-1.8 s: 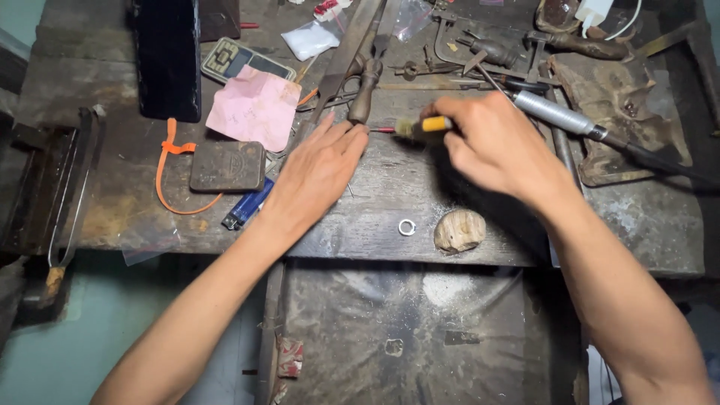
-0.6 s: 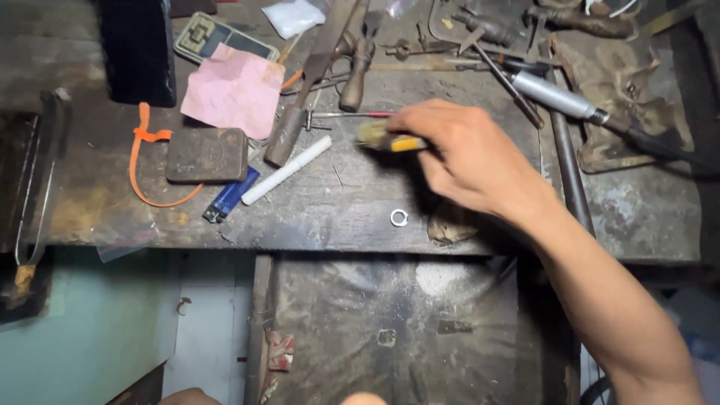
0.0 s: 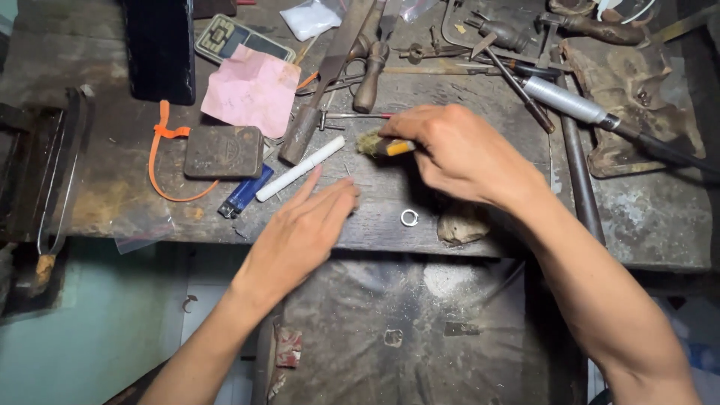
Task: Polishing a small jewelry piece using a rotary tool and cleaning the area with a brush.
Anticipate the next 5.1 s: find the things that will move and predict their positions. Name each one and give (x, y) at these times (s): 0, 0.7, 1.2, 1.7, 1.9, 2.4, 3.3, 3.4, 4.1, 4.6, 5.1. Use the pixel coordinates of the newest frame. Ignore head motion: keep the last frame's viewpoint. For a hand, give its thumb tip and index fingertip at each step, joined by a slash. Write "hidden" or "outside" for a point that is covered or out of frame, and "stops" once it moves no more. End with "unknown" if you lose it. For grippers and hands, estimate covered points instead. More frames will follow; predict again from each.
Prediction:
yellow-handled bristle brush: (386, 146) (372, 189) (370, 202) (386, 177) (381, 178) (327, 250) (464, 308) (444, 344) (447, 128) (407, 217) (392, 263)
silver ring with blue stone: (409, 218) (409, 218) (409, 218) (409, 218) (409, 218) (409, 218) (409, 218) (409, 218) (409, 218) (410, 292) hidden
left hand: (341, 205)/(350, 201) (298, 208)/(316, 206) (342, 288)/(350, 287) (322, 236)/(321, 227) (314, 241)/(317, 226) (388, 317)/(395, 313) (395, 317)/(404, 292) (400, 328)/(414, 289) (400, 230)/(397, 206) (411, 299)/(415, 290) (405, 319)/(414, 305)
right hand: (422, 157)/(393, 155) (405, 195)/(367, 191) (411, 199)/(396, 200) (429, 186)/(388, 172) (421, 185)/(386, 185) (366, 247)/(345, 246) (454, 329)/(461, 309) (452, 344)/(459, 325) (466, 152)/(441, 144) (441, 209)/(394, 211) (422, 275)/(401, 265)

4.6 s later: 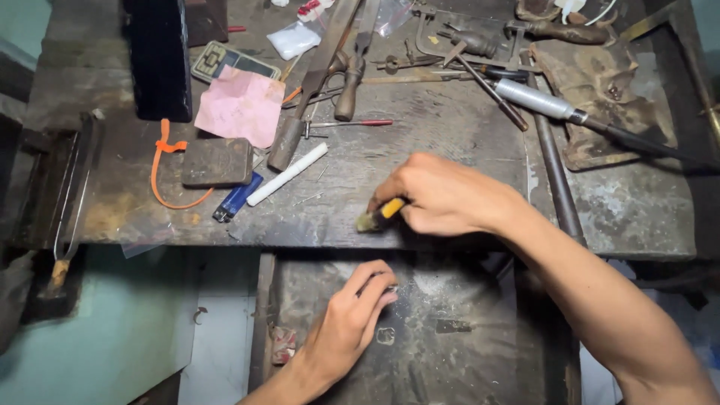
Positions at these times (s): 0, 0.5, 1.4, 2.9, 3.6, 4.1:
yellow-handled bristle brush: (382, 215) (370, 259) (466, 119) (384, 222) (373, 223) (396, 258)
silver ring with blue stone: (393, 289) hidden hidden (366, 253) (355, 263) hidden
left hand: (391, 293)/(395, 285) (386, 313)/(394, 299) (408, 292)/(407, 274) (377, 266)/(375, 238) (349, 266)/(357, 253) (373, 261)/(380, 245)
right hand: (412, 206)/(371, 211) (398, 269)/(379, 261) (459, 165)/(471, 143) (425, 271)/(393, 205) (428, 263)/(368, 216) (448, 283)/(393, 248)

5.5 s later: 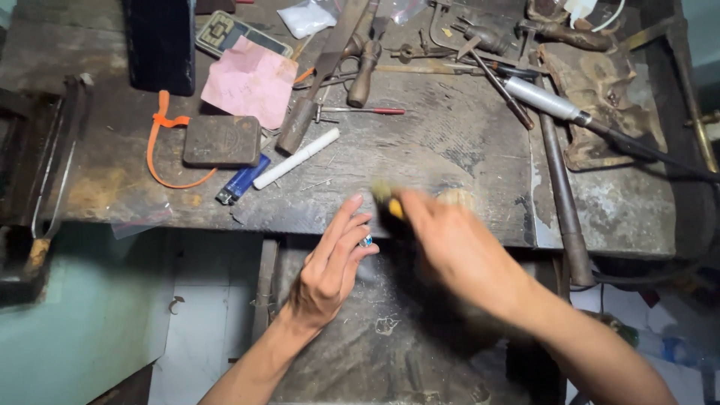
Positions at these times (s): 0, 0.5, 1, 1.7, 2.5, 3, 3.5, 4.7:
yellow-handled bristle brush: (390, 204) (407, 190) (397, 144) (402, 250) (459, 205) (457, 169) (509, 219) (504, 235)
silver ring with blue stone: (367, 240) (362, 237) hidden hidden (414, 256) (408, 187) (432, 229) (427, 227)
left hand: (366, 239)/(364, 230) (370, 241)/(363, 229) (398, 284)/(406, 269) (388, 288)/(404, 275) (425, 267)/(419, 245) (412, 191)/(411, 180) (438, 238)/(438, 217) (436, 238)/(435, 218)
right hand: (434, 246)/(399, 205) (438, 234)/(401, 182) (431, 160)/(391, 145) (430, 256)/(408, 246) (496, 219)/(453, 200) (489, 165)/(452, 170) (551, 221)/(503, 212) (525, 255)/(498, 229)

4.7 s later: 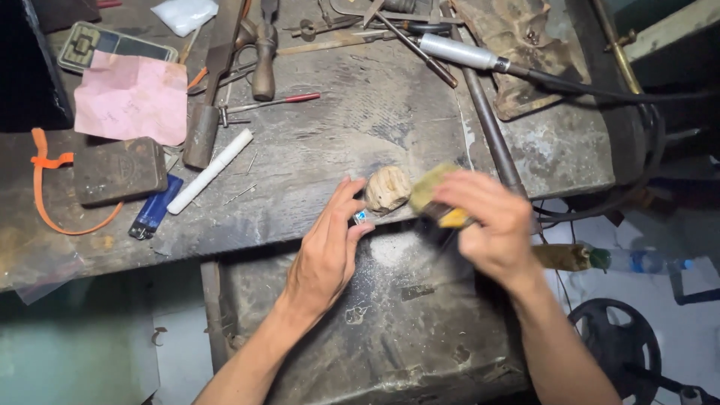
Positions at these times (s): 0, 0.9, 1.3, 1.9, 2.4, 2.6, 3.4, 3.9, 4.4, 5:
yellow-handled bristle brush: (442, 206) (451, 230) (477, 166) (434, 164) (444, 218) (415, 247) (463, 168) (343, 139) (328, 199) (370, 254)
silver ring with blue stone: (360, 216) (362, 221) (365, 221) (357, 216) (355, 216) (355, 213) (335, 203) (311, 196) (281, 191) (320, 213)
left hand: (371, 226)/(367, 205) (373, 228)/(368, 207) (376, 230)/(371, 210) (366, 225)/(362, 204) (363, 223)/(357, 206) (365, 222)/(360, 204) (335, 206)/(342, 194) (319, 196)/(310, 189) (289, 189)/(277, 172) (333, 209)/(323, 215)
right hand: (466, 221)/(435, 201) (472, 227)/(447, 218) (488, 186)/(471, 162) (460, 176)/(422, 159) (474, 236)/(440, 212) (453, 248)/(415, 234) (464, 192)/(458, 156) (342, 185)/(328, 120) (378, 232)/(317, 191) (420, 268)/(376, 239)

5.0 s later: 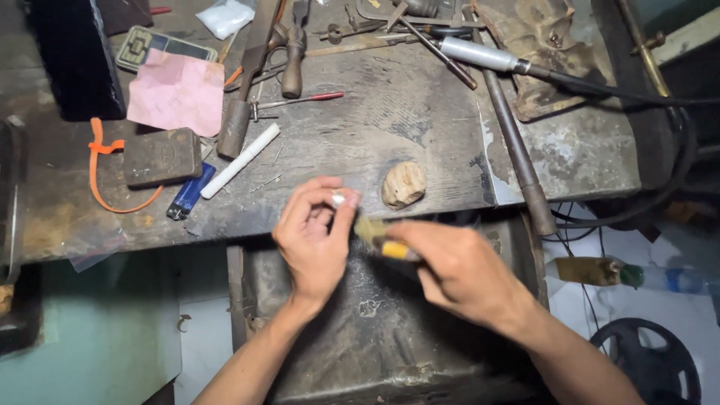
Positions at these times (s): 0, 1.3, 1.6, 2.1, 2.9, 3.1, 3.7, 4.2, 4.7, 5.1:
yellow-handled bristle brush: (385, 242) (382, 261) (430, 262) (395, 336) (361, 272) (292, 366) (317, 244) (355, 314) (387, 244) (411, 356)
silver ring with blue stone: (339, 200) hidden hidden (306, 263) (304, 251) (290, 248) (273, 247) (284, 245) (289, 248) (291, 248)
left hand: (352, 197)/(341, 202) (354, 255)/(343, 273) (379, 277)/(384, 260) (323, 253)/(329, 249) (307, 254)/(319, 236) (300, 249)/(292, 245) (285, 247)/(271, 237) (296, 249)/(279, 246) (301, 251)/(286, 245) (299, 251)/(288, 244)
right hand: (433, 258)/(391, 227) (406, 280)/(385, 248) (417, 277)/(428, 258) (418, 346)/(402, 347) (374, 290)/(381, 286) (315, 376)/(316, 359) (305, 261)/(324, 254) (369, 325)/(378, 321) (389, 268)/(391, 256) (449, 367)/(434, 358)

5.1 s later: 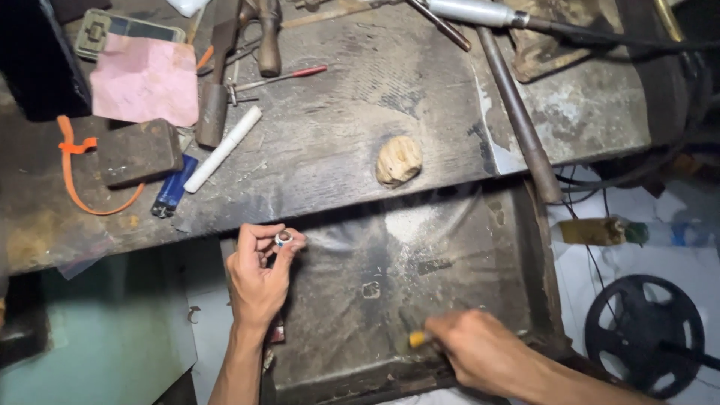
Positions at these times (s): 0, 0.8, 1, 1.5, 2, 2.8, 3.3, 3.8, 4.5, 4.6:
yellow-handled bristle brush: (416, 335) (504, 321) (488, 267) (476, 274) (417, 290) (326, 373) (319, 294) (323, 248) (371, 223) (378, 226)
silver ring with blue stone: (283, 237) (284, 236) (283, 237) (282, 237) (283, 236) (276, 238) (271, 233) (268, 230) (303, 244) (305, 246)
left hand: (292, 241)/(279, 234) (293, 239)/(280, 235) (292, 238)/(279, 235) (291, 239)/(279, 235) (292, 238)/(280, 233) (284, 238)/(276, 234) (271, 235)/(273, 216) (266, 230)/(265, 216) (307, 244)/(303, 241) (311, 247)/(304, 245)
right hand: (455, 343)/(439, 336) (514, 311)/(515, 316) (510, 270)/(512, 277) (503, 268)/(487, 265) (445, 305)/(429, 301) (355, 365)/(339, 356) (337, 322)/(338, 323) (323, 276)/(333, 281) (362, 225)/(376, 234) (376, 246)/(389, 255)

